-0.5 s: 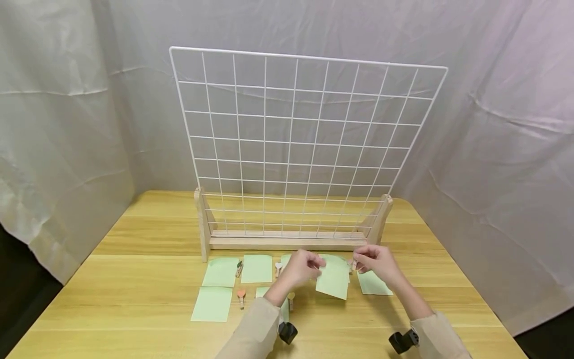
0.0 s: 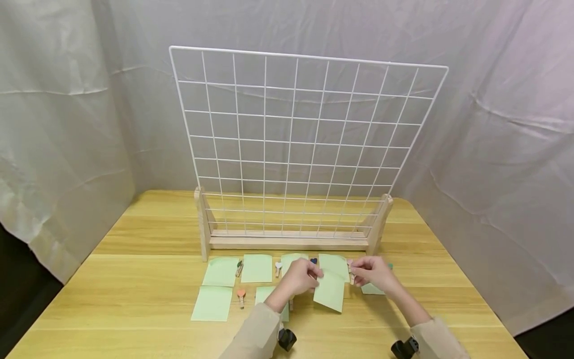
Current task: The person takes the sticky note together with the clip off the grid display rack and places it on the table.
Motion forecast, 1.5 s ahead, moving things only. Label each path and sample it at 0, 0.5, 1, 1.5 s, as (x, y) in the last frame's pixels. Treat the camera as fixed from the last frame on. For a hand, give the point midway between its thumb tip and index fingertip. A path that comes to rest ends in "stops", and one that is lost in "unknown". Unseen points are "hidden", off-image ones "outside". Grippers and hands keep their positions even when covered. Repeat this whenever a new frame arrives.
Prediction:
small wooden clip: (352, 279) (349, 294) (351, 299) (349, 300)
left hand: (321, 283) (319, 292) (317, 298) (318, 297)
right hand: (353, 269) (349, 284) (348, 290) (346, 292)

